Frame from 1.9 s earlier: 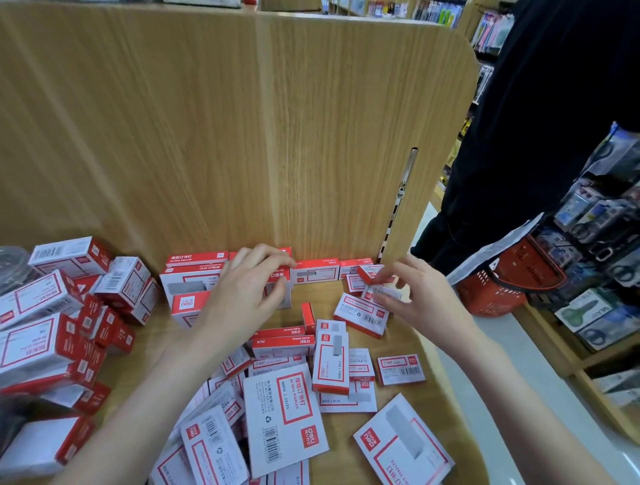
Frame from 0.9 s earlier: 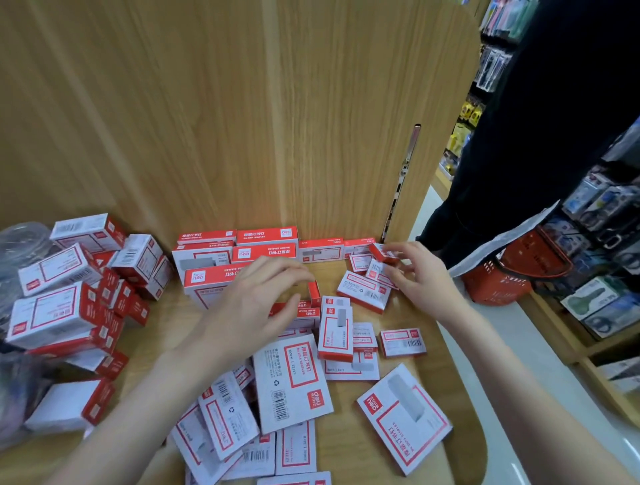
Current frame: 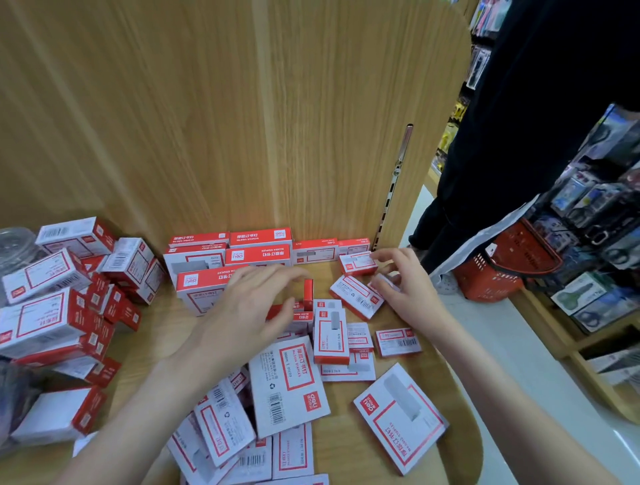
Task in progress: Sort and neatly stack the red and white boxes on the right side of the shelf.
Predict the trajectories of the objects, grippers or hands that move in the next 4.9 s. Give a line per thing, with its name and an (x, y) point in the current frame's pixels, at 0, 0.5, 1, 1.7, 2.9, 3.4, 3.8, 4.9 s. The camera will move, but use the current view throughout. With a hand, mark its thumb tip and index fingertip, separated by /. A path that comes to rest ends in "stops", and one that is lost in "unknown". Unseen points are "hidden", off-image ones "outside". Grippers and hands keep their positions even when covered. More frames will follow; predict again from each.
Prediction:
small red and white staple box: (308, 294) (308, 295) (366, 295) (392, 276) (357, 248) stops
slim red and white staple box: (357, 296) (357, 296) (357, 296) (357, 296) (357, 296) (366, 295) (343, 280) hidden
slim red and white staple box: (331, 334) (331, 334) (331, 334) (328, 327) (306, 288) (289, 300) (279, 304) (315, 277)
left hand: (295, 297)/(309, 275) (258, 306)/(274, 296) (283, 330)/(281, 300) (338, 361)/(335, 322) (305, 282)/(305, 272) (286, 293)/(289, 279) (276, 297)/(280, 283) (266, 279)/(275, 253)
right hand: (372, 274)/(367, 255) (325, 288)/(293, 281) (367, 283)/(366, 273) (400, 269)/(409, 269) (367, 252)/(375, 239) (363, 310)/(372, 284) (345, 286)/(348, 269) (309, 284)/(315, 269)

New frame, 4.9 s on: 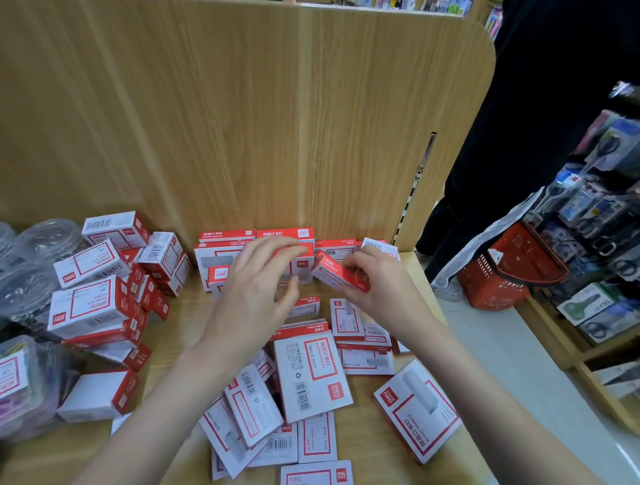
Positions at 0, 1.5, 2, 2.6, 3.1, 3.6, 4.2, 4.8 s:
slim red and white staple box: (347, 318) (367, 309) (348, 295) (338, 287) stops
slim red and white staple box: (372, 336) (372, 336) (348, 310) (335, 310) stops
slim red and white staple box: (367, 361) (367, 361) (367, 361) (365, 358) (362, 332) (344, 305) stops
slim red and white staple box: (301, 329) (301, 329) (301, 329) (301, 329) (301, 329) (301, 329) (291, 315) (356, 324)
left hand: (294, 274)/(302, 250) (300, 335)/(309, 317) (301, 333)/(310, 318) (301, 353)/(301, 302) (303, 355)/(304, 302) (296, 355)/(295, 302) (269, 359)/(265, 310) (304, 419)/(295, 314)
right hand: (332, 281)/(338, 267) (357, 305)/(356, 299) (348, 303)/(338, 281) (354, 356)/(351, 323) (357, 343)/(356, 314) (342, 302)/(349, 269) (297, 315)/(289, 294) (361, 328)/(366, 311)

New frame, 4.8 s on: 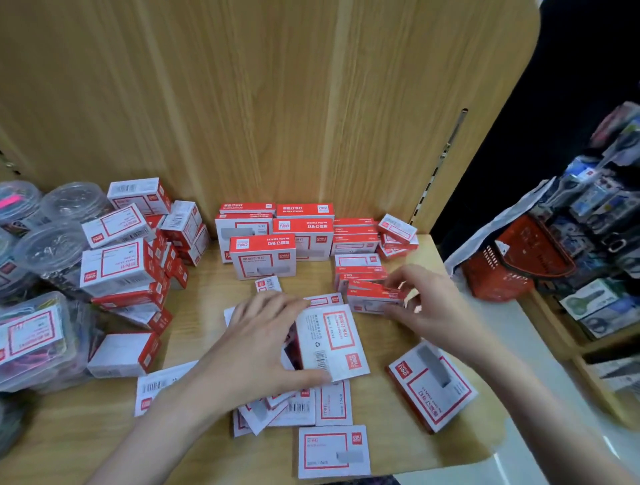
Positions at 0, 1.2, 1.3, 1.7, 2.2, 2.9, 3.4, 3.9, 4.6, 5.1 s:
large red and white staple box: (331, 343) (315, 271) (304, 269) (298, 257) (303, 260) (292, 259) (295, 271) stops
slim red and white staple box: (324, 300) (324, 300) (324, 300) (324, 300) (324, 300) (324, 300) (324, 300) (305, 321) (304, 357) (320, 368)
slim red and white staple box: (334, 402) (334, 402) (334, 402) (334, 402) (334, 402) (334, 402) (334, 402) (334, 402) (334, 402) (323, 380)
slim red and white staple box: (278, 380) (278, 380) (278, 380) (278, 380) (278, 380) (278, 380) (284, 379) (289, 385) (277, 413) (279, 392)
slim red and white staple box: (260, 414) (260, 414) (260, 414) (260, 414) (260, 414) (260, 414) (254, 400) (253, 404) (236, 381) (242, 378)
slim red and white staple box: (293, 409) (293, 409) (293, 409) (293, 409) (293, 409) (293, 409) (293, 409) (293, 409) (239, 438) (241, 427)
left hand: (328, 382)/(315, 287) (313, 309)/(303, 262) (288, 289)/(289, 260) (270, 290)/(273, 251) (246, 277)/(257, 238) (276, 318)/(293, 293) (243, 320)/(252, 307) (265, 420)/(283, 340) (260, 397)/(262, 347) (274, 410)/(281, 370)
right hand: (379, 304)/(384, 288) (334, 280)/(340, 249) (329, 283)/(326, 251) (314, 256)/(309, 232) (322, 257)/(323, 229) (309, 263)/(315, 238) (331, 269)/(323, 247) (327, 331)/(325, 315) (304, 369)/(320, 342) (305, 385)/(326, 347)

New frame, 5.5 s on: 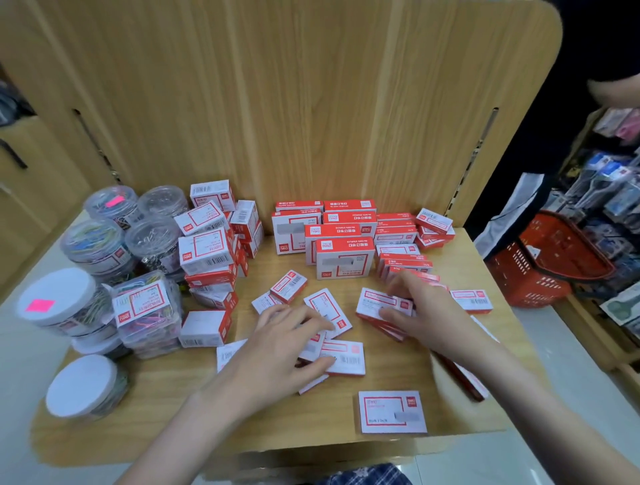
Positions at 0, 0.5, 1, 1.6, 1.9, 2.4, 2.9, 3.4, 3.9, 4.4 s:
slim red and white staple box: (384, 306) (398, 321) (407, 297) stops
slim red and white staple box: (386, 325) (397, 330) (407, 305) stops
flat red and white staple box: (392, 412) (392, 412) (391, 412) (399, 323) (410, 321) stops
slim red and white staple box: (340, 357) (340, 357) (340, 357) (340, 357) (338, 355) (346, 321) (328, 298) (404, 263) (412, 268) (412, 268)
slim red and white staple box: (310, 345) (314, 340) (289, 335) (289, 335) (300, 336) (291, 340) (290, 339) (304, 332) (301, 337) (292, 325)
slim red and white staple box: (328, 312) (328, 312) (328, 312) (328, 312) (328, 312) (328, 312) (325, 306) (396, 271) (412, 282) (412, 282)
slim red and white staple box: (231, 354) (231, 354) (231, 354) (231, 354) hidden hidden hidden hidden (252, 358) (246, 361)
left hand: (336, 358)/(335, 329) (347, 339)/(347, 324) (396, 424)/(387, 366) (336, 304)/(330, 290) (307, 336)/(299, 297) (291, 340)/(291, 308) (292, 342)/(290, 307) (311, 334)/(300, 279) (291, 376)/(279, 307) (261, 383)/(266, 321)
right hand: (375, 308)/(386, 292) (388, 332)/(388, 314) (410, 320)/(418, 295) (408, 334)/(413, 330) (349, 362)/(351, 335) (341, 337)/(341, 309) (317, 308)/(323, 278) (397, 271)/(414, 257) (313, 353)/(309, 332) (265, 360)/(291, 317)

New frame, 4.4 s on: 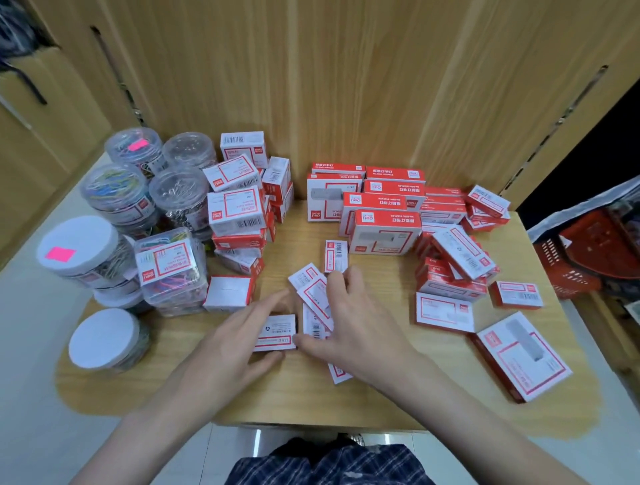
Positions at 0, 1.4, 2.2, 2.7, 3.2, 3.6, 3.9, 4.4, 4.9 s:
slim red and white staple box: (322, 300) (475, 224) (459, 199) (478, 173) (453, 188) stops
slim red and white staple box: (338, 368) (471, 237) (452, 216) stops
slim red and white staple box: (272, 333) (356, 320) (411, 258) (438, 200) (457, 196) stops
slim red and white staple box: (305, 281) (340, 311) (380, 262) (410, 241) (435, 224) (452, 212) stops
small red and white staple box: (336, 256) (336, 256) (336, 256) (336, 256) (336, 256) (337, 257) (338, 258) (399, 256) (532, 248)
left hand: (285, 357)/(297, 295) (349, 327)/(361, 285) (397, 276)/(394, 232) (438, 219)/(446, 175) (461, 216)/(457, 193) (413, 206)/(417, 185) (350, 275)/(332, 229) (410, 286)/(396, 225) (471, 285)/(460, 247)
right hand: (291, 334)/(322, 292) (461, 243)/(489, 229) (484, 189)/(485, 192) (487, 171)/(505, 160) (478, 181)/(475, 176) (501, 167)/(492, 166) (407, 218)/(397, 217) (484, 224)/(489, 224) (526, 243)/(542, 232)

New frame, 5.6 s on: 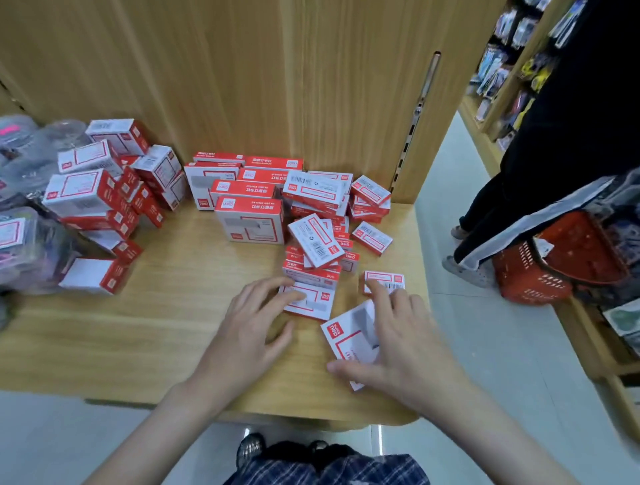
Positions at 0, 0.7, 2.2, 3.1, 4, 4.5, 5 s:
large red and white staple box: (358, 342) (235, 241) (187, 196) (104, 178) hidden hidden hidden
left hand: (291, 320)/(300, 294) (197, 287)/(204, 255) (160, 281)/(178, 256) outside (46, 194)/(58, 163) (17, 180)/(43, 159) (25, 186)/(49, 164)
right hand: (324, 368)/(362, 281) (233, 275)/(210, 193) (197, 184)/(213, 171) (69, 174)/(76, 157) outside outside outside

